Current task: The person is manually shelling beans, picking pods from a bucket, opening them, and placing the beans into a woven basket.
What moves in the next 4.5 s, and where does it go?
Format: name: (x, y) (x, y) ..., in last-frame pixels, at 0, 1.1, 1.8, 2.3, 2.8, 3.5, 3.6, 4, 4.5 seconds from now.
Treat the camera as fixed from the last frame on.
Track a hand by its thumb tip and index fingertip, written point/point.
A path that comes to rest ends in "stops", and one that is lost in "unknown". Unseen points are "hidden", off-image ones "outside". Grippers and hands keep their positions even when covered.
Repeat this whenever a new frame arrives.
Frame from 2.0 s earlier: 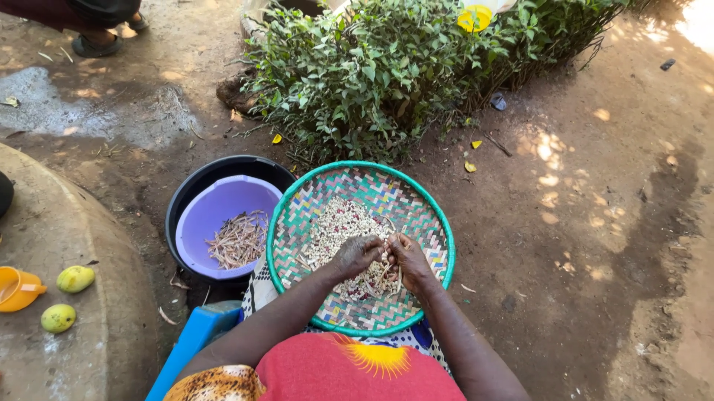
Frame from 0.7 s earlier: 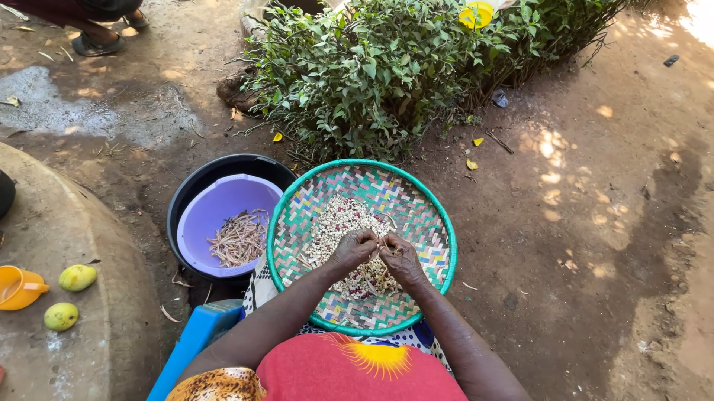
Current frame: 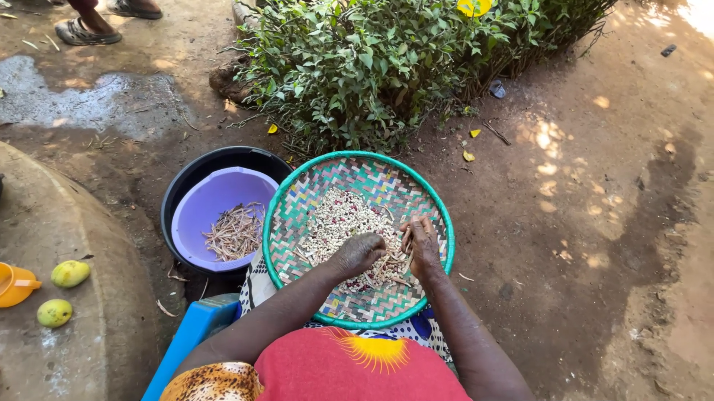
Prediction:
bunch of dry bean pods: (407, 236) (394, 249) (391, 246) (406, 235) (392, 238) (389, 235) (389, 233) (387, 234) (423, 237)
left hand: (385, 252)/(383, 249) (374, 239)/(375, 238) (375, 235)/(377, 235) (375, 238)/(378, 236) (380, 246)/(383, 241) (387, 245)/(382, 244) (386, 240)/(383, 241) (376, 243)/(379, 242) (399, 287)/(406, 280)
right hand: (414, 216)/(408, 224) (391, 258)/(387, 251) (386, 256)/(391, 245) (402, 229)/(403, 236) (382, 235)/(383, 239) (382, 235)/(382, 236) (383, 233)/(382, 237) (383, 233)/(387, 239) (424, 213)/(423, 218)

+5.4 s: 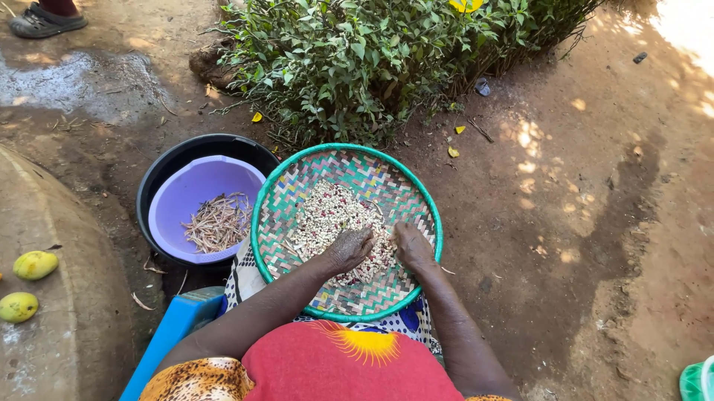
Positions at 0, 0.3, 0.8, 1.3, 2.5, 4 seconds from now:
bunch of dry bean pods: (398, 234) (406, 227) (400, 242) (402, 232) (389, 244) (360, 216)
left hand: (374, 241)/(371, 245) (374, 268)/(378, 263) (370, 278)/(367, 272) (370, 271)/(370, 257) (367, 216)/(364, 225) (366, 212)/(362, 220)
right hand: (403, 242)/(397, 237) (404, 224)/(404, 224) (403, 249)/(402, 244) (405, 235)/(401, 229) (387, 223)/(384, 220) (400, 211)/(371, 215)

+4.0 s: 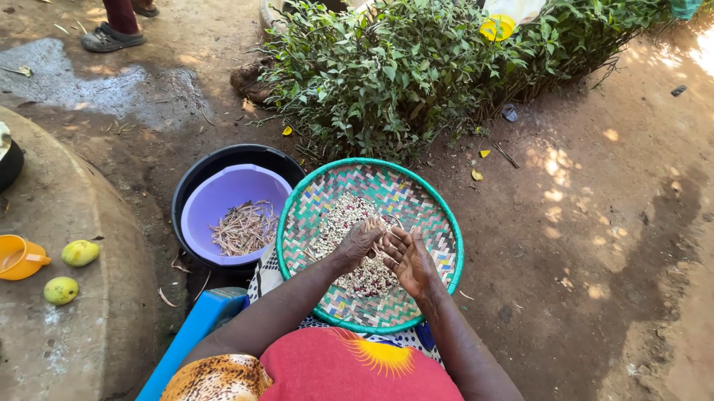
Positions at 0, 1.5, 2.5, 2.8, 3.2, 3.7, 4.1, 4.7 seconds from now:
bunch of dry bean pods: (382, 231) (229, 191) hidden hidden hidden hidden hidden hidden
small bunch of bean husk scraps: hidden (358, 252) (358, 252) (358, 252) (358, 252) (372, 240) (366, 251) (396, 230)
left hand: (388, 226)/(384, 234) (245, 166)/(217, 166) (299, 212)/(295, 212) (299, 211)/(300, 196) (331, 279)/(331, 255) (343, 260)/(339, 255) (339, 239)/(341, 241) (372, 233)/(370, 234)
right hand: (421, 228)/(392, 230) (373, 265)/(372, 253) (365, 266)/(365, 265) (397, 244)/(389, 241) (376, 256)/(389, 256) (379, 244)/(382, 246) (364, 254)/(371, 253) (394, 230)/(392, 240)

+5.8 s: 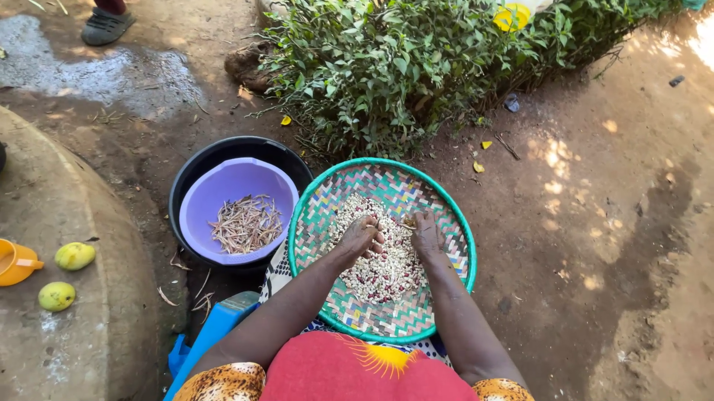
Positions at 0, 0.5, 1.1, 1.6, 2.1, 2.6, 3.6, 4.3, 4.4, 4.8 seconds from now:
small bunch of bean husk scraps: (409, 224) (409, 226) (397, 229) (394, 231) (392, 230) (391, 227) (394, 227) (407, 228) (410, 230) (415, 233)
left hand: (375, 232)/(381, 229) (383, 234)/(387, 236) (382, 226)/(388, 228) (390, 235)/(389, 235) (384, 236)/(386, 238) (384, 237)/(384, 237) (388, 230)/(388, 234) (363, 227)/(374, 223) (371, 221)/(375, 223) (367, 276)/(363, 258)
right hand: (418, 227)/(415, 221) (416, 230)/(416, 225) (400, 220)/(396, 220) (394, 223)/(395, 225) (391, 224)/(393, 228) (388, 226)/(391, 230) (393, 224)/(392, 223) (412, 225)/(405, 220) (415, 231)/(407, 223) (389, 277)/(403, 274)

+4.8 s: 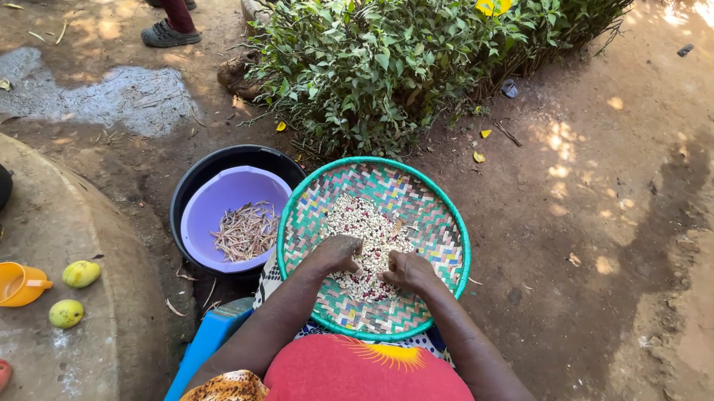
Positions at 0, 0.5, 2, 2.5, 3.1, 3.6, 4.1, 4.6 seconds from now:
small bunch of bean husk scraps: (403, 228) (410, 231) (411, 220) (414, 221) (411, 221) (423, 226) (409, 234) (416, 228)
left hand: (359, 275)/(354, 257) (354, 263)/(347, 257) (356, 212)/(361, 223) (373, 228)/(367, 238) (393, 263)/(386, 256) (391, 268)/(386, 266) (400, 275)/(397, 267) (393, 247)/(387, 250)
right hand: (380, 274)/(394, 269) (409, 234)/(405, 235) (408, 216)/(413, 219) (410, 220)/(412, 222) (405, 218)/(411, 223) (424, 210)/(420, 221) (405, 239)/(407, 230) (416, 231)/(416, 227)

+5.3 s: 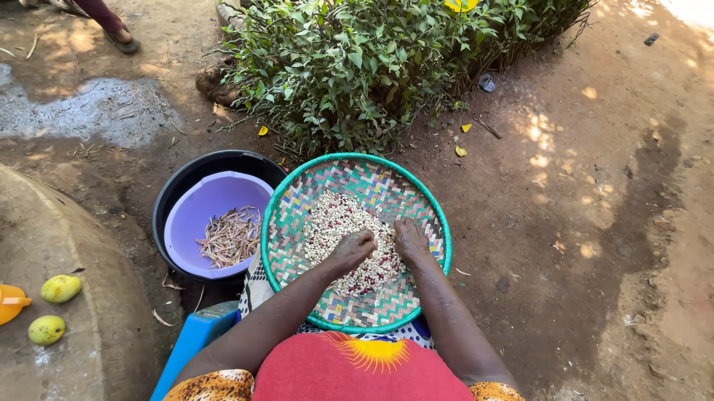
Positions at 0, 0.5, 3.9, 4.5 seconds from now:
small bunch of bean husk scraps: (396, 229) (392, 227) (368, 233) (383, 225)
left hand: (374, 242)/(373, 248) (376, 251)/(378, 249) (207, 350)/(512, 399) (351, 256)/(355, 242)
right hand: (393, 235)/(397, 230) (389, 228)/(390, 224) (360, 234)/(368, 236) (380, 223)/(376, 216)

